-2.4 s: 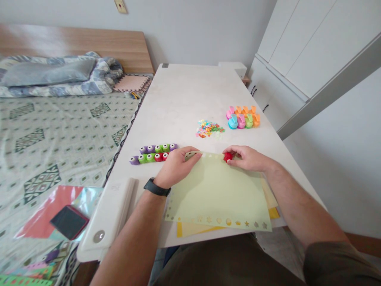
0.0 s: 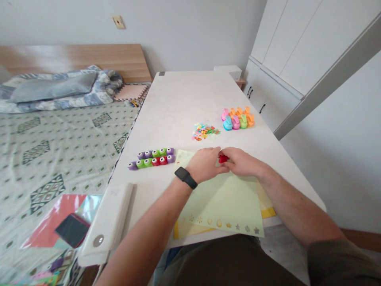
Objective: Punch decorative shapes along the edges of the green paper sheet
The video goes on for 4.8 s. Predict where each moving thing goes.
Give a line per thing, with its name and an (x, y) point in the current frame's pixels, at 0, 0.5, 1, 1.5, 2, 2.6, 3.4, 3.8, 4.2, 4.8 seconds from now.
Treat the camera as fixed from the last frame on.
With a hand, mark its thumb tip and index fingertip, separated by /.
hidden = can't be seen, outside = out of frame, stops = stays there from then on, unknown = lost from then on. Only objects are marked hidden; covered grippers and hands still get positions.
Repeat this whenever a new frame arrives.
red craft punch: (223, 159) (223, 159) (223, 159) (222, 156) (219, 158) (218, 158) (217, 158) (218, 158) (218, 153) (223, 147)
left hand: (229, 169)/(222, 156) (229, 168)/(220, 159) (228, 168)/(221, 156) (214, 160)/(214, 161) (212, 162)/(211, 164) stops
right hand: (226, 164)/(222, 162) (223, 165)/(223, 163) (223, 165)/(222, 163) (221, 162)/(217, 157) (219, 164)/(213, 157) (218, 164)/(212, 157) (218, 165)/(212, 158) (218, 164)/(213, 157) (219, 159)/(214, 153) (224, 145)/(220, 145)

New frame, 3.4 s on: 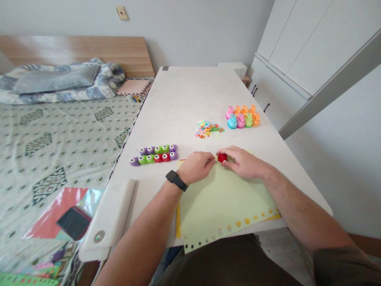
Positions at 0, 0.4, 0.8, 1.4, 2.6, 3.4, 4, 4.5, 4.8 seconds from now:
red craft punch: (222, 157) (222, 157) (223, 152) (228, 146) (229, 144) (259, 155) (247, 155) (237, 155) (237, 155)
right hand: (223, 164)/(216, 156) (223, 163)/(217, 156) (224, 158)/(218, 151) (229, 144)/(225, 144) (229, 146)/(227, 144) (247, 149)/(242, 152) (239, 156)/(231, 152) (230, 164)/(225, 155) (227, 160)/(225, 159)

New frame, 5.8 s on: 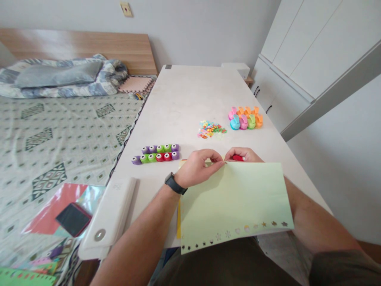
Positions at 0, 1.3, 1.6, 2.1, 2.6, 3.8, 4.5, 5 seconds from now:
light green paper sheet: (232, 201) (229, 206) (227, 206) (226, 207) (225, 206) (225, 206) (225, 205) hidden
red craft punch: (237, 158) (230, 132) (242, 130) (243, 134) (240, 135) (238, 132) stops
right hand: (229, 166)/(227, 162) (223, 134)/(222, 134) (236, 134)/(237, 129) (240, 138)/(242, 130) (240, 137)/(239, 129) (238, 135)/(239, 127) (193, 125)/(194, 114) (142, 153)/(143, 147)

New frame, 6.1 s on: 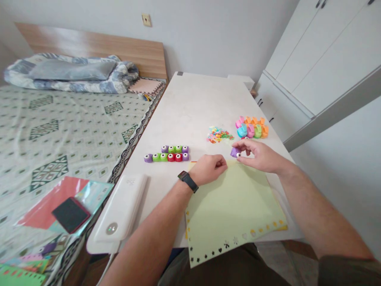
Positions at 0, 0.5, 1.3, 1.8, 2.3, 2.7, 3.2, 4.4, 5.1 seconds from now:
light green paper sheet: (231, 205) (233, 205) (232, 209) (232, 208) (232, 208) (233, 208) (233, 209) (231, 213) (229, 208)
purple craft punch: (235, 153) (236, 164) (235, 168) (235, 169) (235, 169) (235, 168) (236, 170) (234, 171) (235, 167)
left hand: (226, 167)/(226, 169) (226, 168)/(226, 169) (227, 170)/(227, 172) (227, 170)/(227, 171) (227, 169)/(226, 171) (227, 170)/(227, 171) (227, 173)/(229, 171) (240, 183)/(233, 170) (227, 171)/(228, 167)
right hand: (238, 159)/(233, 148) (240, 171)/(231, 162) (237, 176)/(228, 166) (237, 175)/(230, 168) (236, 176)/(231, 170) (235, 175)/(231, 169) (236, 177)/(231, 171) (235, 177)/(231, 173) (235, 174)/(230, 166)

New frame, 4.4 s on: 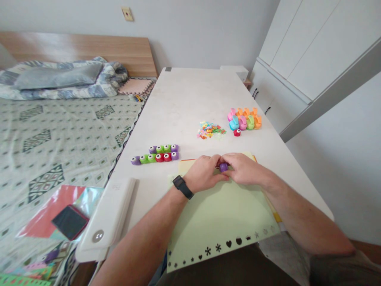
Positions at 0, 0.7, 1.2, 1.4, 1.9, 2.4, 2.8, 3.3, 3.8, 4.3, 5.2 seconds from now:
purple craft punch: (224, 167) (225, 163) (227, 149) (227, 151) (226, 153) stops
left hand: (230, 179)/(223, 166) (217, 168)/(218, 163) (217, 168)/(218, 164) (218, 167)/(218, 165) (218, 166)/(217, 166) (220, 168)/(220, 167) (219, 168)/(220, 169) stops
right hand: (225, 173)/(221, 169) (225, 170)/(220, 162) (227, 150)/(225, 149) (227, 149)/(225, 151) (227, 152)/(224, 153) (225, 153)/(220, 155) (225, 153)/(220, 155) (225, 153)/(221, 155) (225, 154)/(221, 156) (225, 155)/(220, 156) (227, 161)/(222, 154)

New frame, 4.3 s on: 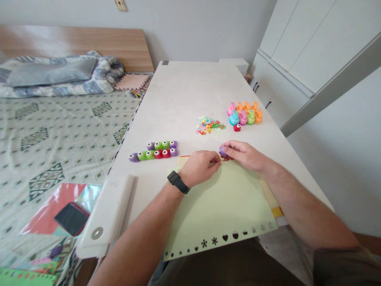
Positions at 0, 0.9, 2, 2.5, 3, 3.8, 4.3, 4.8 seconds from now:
purple craft punch: (223, 152) (226, 152) (225, 159) (225, 160) (226, 160) (224, 161) stops
left hand: (218, 163)/(219, 164) (217, 161)/(218, 163) (217, 162)/(218, 163) (217, 162)/(218, 164) (216, 162)/(218, 163) (230, 172)/(224, 159) stops
right hand: (224, 150)/(220, 151) (227, 157)/(221, 150) (227, 166)/(220, 159) (225, 167)/(220, 161) stops

